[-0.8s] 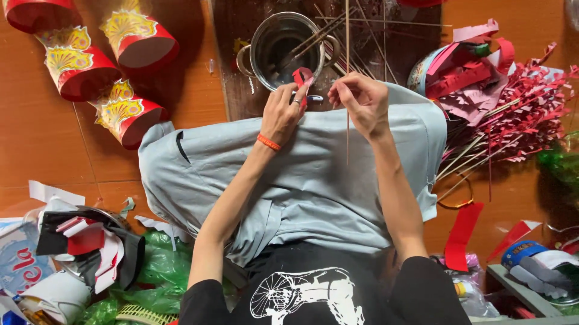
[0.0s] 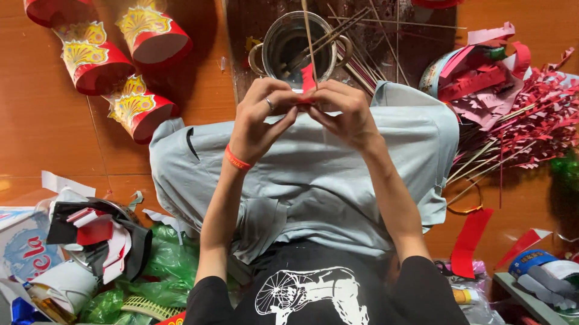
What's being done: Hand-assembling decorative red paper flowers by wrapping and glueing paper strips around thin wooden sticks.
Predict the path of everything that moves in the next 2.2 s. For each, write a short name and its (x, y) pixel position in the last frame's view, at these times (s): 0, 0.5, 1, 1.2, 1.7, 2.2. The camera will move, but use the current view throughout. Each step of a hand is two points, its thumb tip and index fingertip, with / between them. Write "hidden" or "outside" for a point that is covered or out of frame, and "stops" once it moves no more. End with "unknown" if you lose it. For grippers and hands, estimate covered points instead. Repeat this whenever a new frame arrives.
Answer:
thin wooden stick: (313, 68) (322, 84) (309, 95) (335, 65) (350, 57) (417, 60)
red paper strip: (308, 85) (308, 97) (287, 105) (283, 101) (274, 98) (233, 88)
pinkish-red paper strip: hidden hidden hidden (308, 105) (312, 98) (406, 52)
left hand: (296, 110)/(298, 95) (307, 99)/(307, 93) (288, 101)/(286, 97) (296, 110)/(288, 103) (280, 101)/(275, 96) (218, 84)/(215, 77)
right hand: (307, 108)/(305, 95) (312, 104)/(311, 93) (310, 114)/(307, 115) (310, 107)/(310, 97) (331, 90)/(331, 87) (409, 44)/(415, 39)

